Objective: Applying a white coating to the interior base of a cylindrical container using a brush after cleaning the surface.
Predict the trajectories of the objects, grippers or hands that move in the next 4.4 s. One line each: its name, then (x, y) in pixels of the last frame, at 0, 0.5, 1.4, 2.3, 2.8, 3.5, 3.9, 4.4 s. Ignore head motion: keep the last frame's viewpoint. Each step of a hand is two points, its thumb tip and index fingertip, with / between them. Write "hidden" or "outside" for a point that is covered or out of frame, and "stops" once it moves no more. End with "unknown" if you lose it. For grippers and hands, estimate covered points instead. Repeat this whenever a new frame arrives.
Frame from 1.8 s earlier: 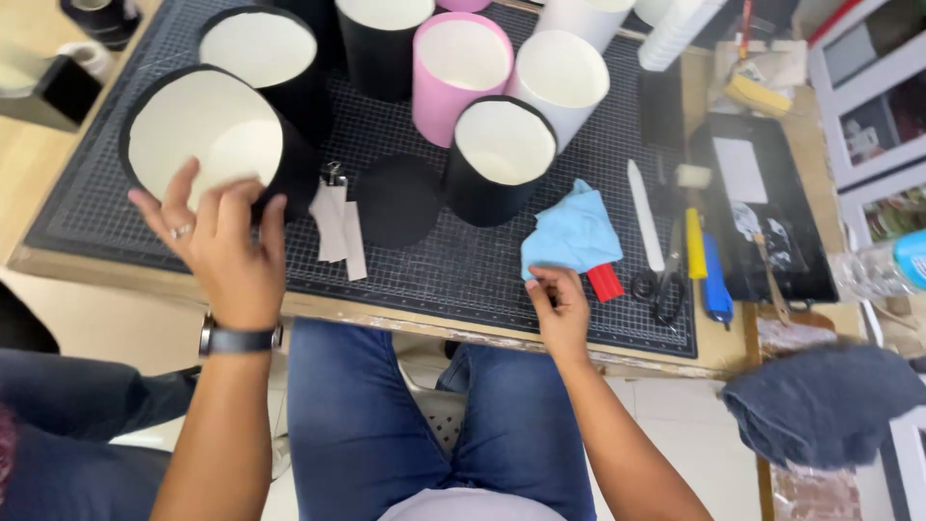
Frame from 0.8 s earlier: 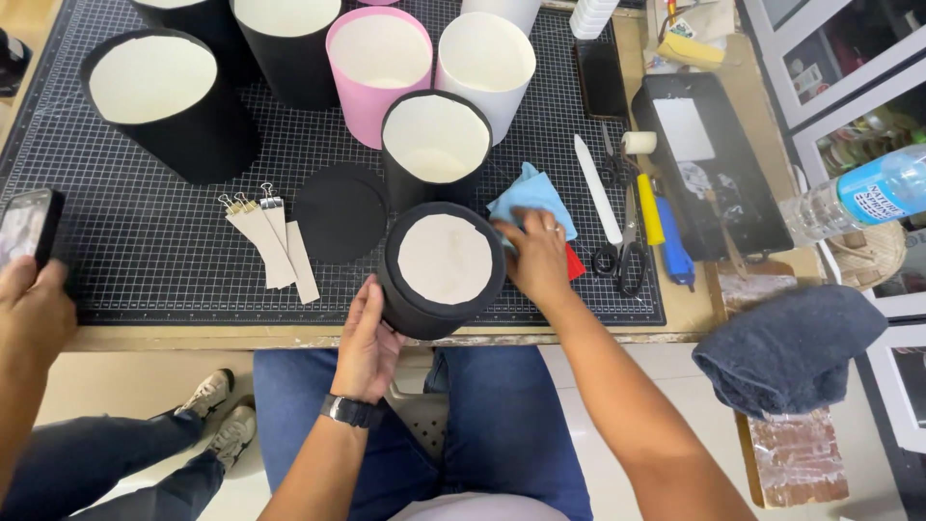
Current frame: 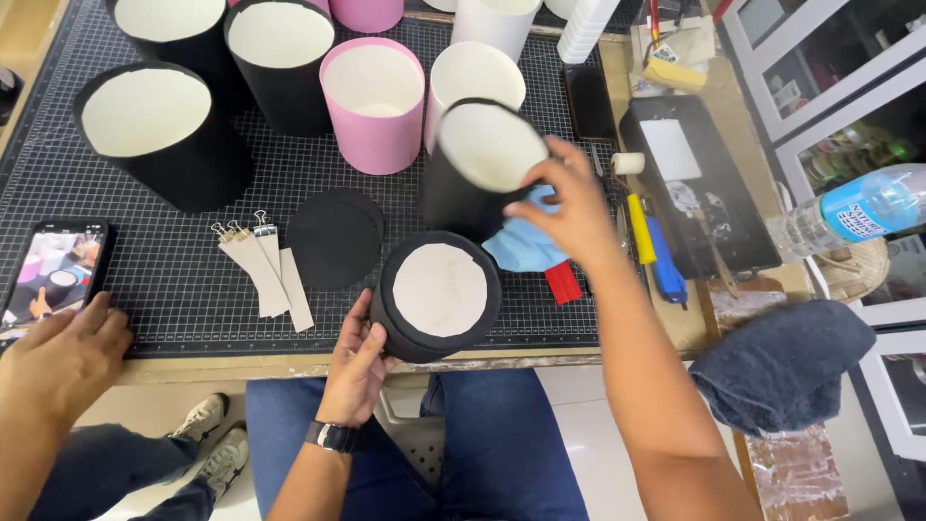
black cylindrical container: (435, 297) (432, 293) (444, 272) (446, 274) (450, 278) (454, 278) (457, 278) (449, 281)
black cylindrical container: (482, 168) (556, 111) stops
wooden-handled paintbrush: (716, 253) (716, 253) (726, 244) (720, 192) (728, 202) (491, 297) (557, 280) (745, 187)
left hand: (379, 324)/(367, 292) (374, 320)/(368, 289) (384, 280)/(388, 257) stops
right hand: (509, 207)/(528, 185) (555, 139)/(575, 127) (729, 263)/(741, 262) (730, 189)/(721, 187) (739, 182)/(729, 194) (511, 306)/(492, 298) (583, 282)/(558, 278) (774, 183)/(753, 193)

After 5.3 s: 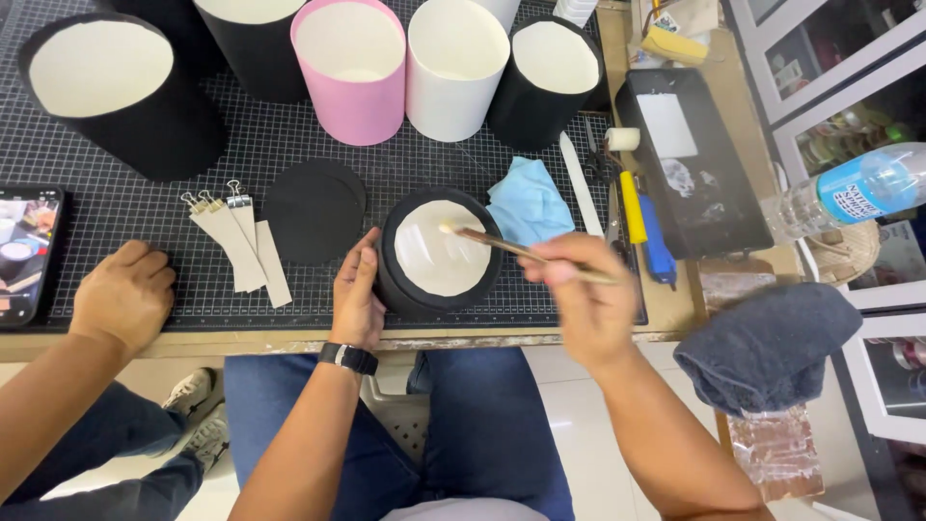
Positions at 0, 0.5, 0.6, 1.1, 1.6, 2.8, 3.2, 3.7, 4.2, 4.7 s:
wooden-handled paintbrush: (530, 255) (546, 258) (542, 269) (512, 255) (522, 223) (473, 227) (436, 229) (436, 246) (472, 201) (446, 208)
right hand: (561, 261)/(539, 259) (576, 259)/(551, 260) (568, 265)/(546, 271) (538, 251)/(514, 253) (544, 217)/(528, 222) (498, 223)/(475, 225) (449, 217)/(436, 220) (453, 241)/(431, 245) (486, 196)/(478, 199) (468, 194)/(451, 200)

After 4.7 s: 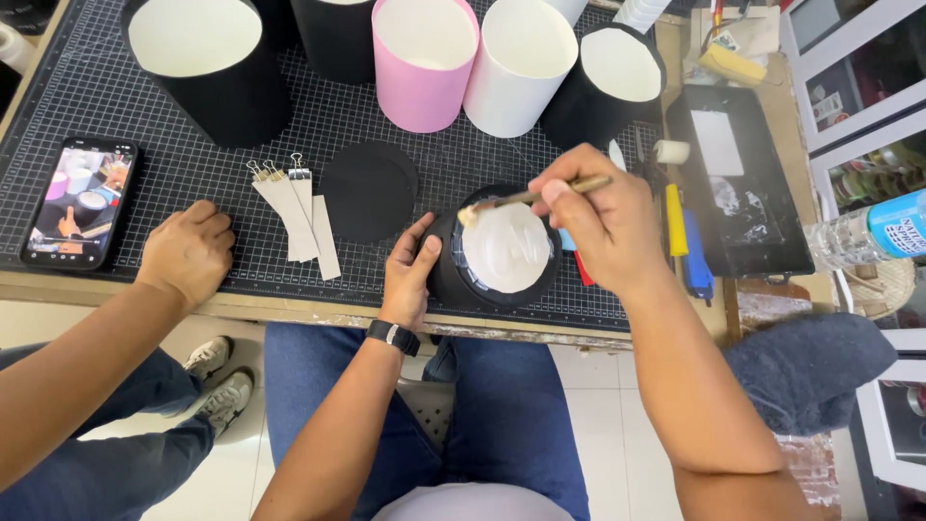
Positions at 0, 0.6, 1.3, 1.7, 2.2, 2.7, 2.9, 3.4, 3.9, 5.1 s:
wooden-handled paintbrush: (534, 197) (524, 222) (525, 204) (553, 185) (547, 179) (561, 174) (541, 155) (566, 162) (600, 203) (806, 186)
right hand: (559, 185)/(539, 189) (530, 205)/(518, 224) (527, 194)/(515, 209) (565, 170)/(551, 178) (561, 165)/(549, 172) (577, 152)/(563, 170) (552, 129)/(549, 150) (575, 139)/(574, 158) (615, 180)/(605, 196) (845, 189)/(837, 186)

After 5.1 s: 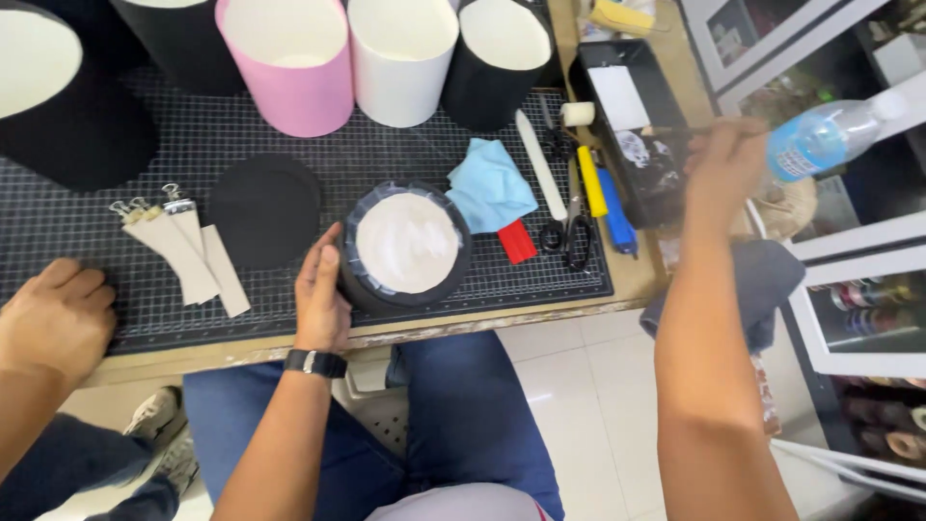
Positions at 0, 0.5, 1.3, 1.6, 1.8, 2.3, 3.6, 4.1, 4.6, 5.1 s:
wooden-handled paintbrush: (694, 132) (661, 123) (503, 304) (452, 301) (477, 267) (437, 280) (462, 259) (424, 251) (403, 280) (395, 238)
right hand: (728, 129)/(721, 127) (675, 115)/(666, 120) (528, 302)/(504, 305) (478, 304)/(457, 301) (506, 270)/(474, 264) (458, 276)/(428, 278) (480, 255)/(464, 248) (444, 258)/(430, 250) (421, 282)/(399, 287) (407, 234)/(390, 232)

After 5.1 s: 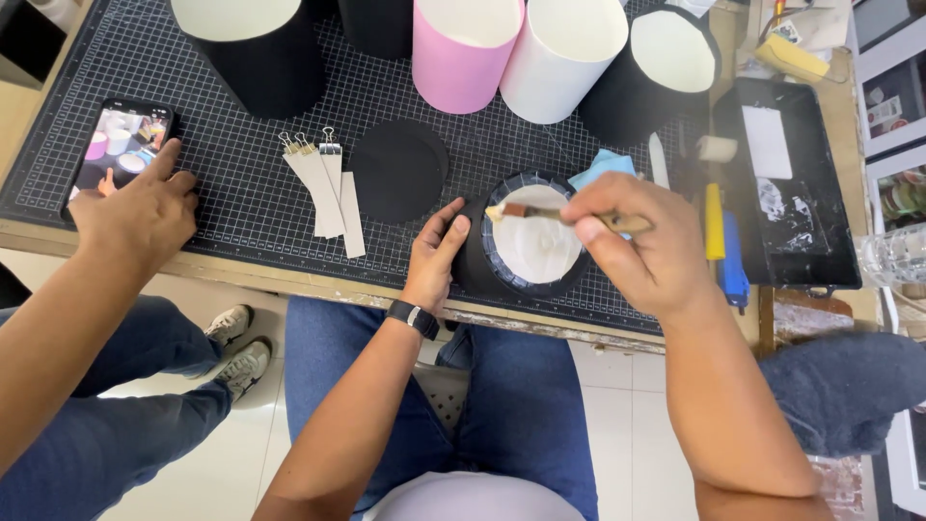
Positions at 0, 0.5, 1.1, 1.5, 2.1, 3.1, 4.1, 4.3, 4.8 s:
wooden-handled paintbrush: (569, 216) (567, 188) (578, 202) (628, 181) (609, 172) (642, 194) (629, 295) (621, 265) (591, 265)
right hand: (583, 214)/(565, 209) (583, 180)/(571, 179) (603, 193)/(579, 198) (648, 170)/(635, 178) (631, 160)/(615, 169) (673, 177)/(651, 191) (655, 296)/(632, 286) (647, 268)/(621, 263) (603, 256)/(582, 266)

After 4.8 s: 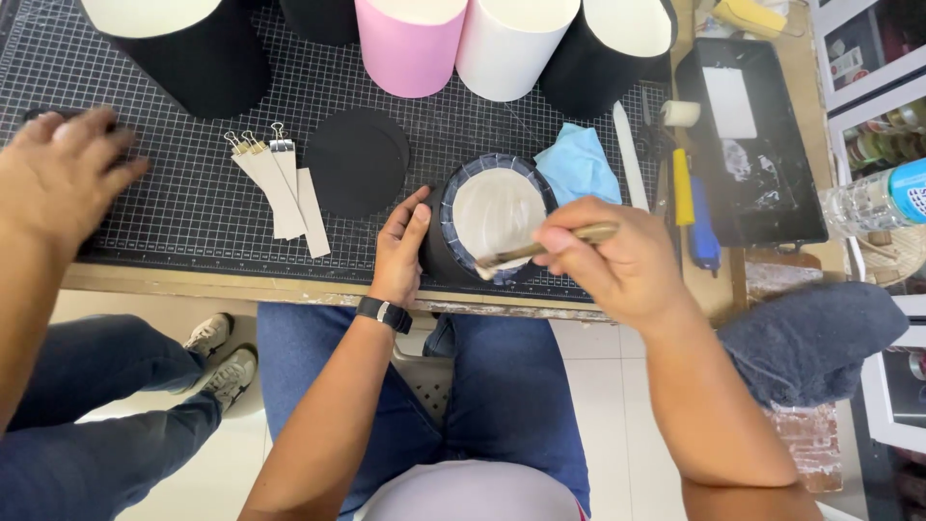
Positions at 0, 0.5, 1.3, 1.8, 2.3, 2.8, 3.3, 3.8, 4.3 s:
wooden-handled paintbrush: (547, 246) (556, 247) (554, 254) (602, 240) (615, 207) (811, 131) (770, 152) (621, 214) (606, 206)
right hand: (557, 235)/(538, 247) (577, 232)/(559, 250) (570, 235)/(557, 252) (613, 221)/(604, 234) (635, 213)/(612, 215) (845, 127)/(835, 129) (787, 140)/(785, 148) (651, 227)/(631, 217) (632, 212)/(612, 209)

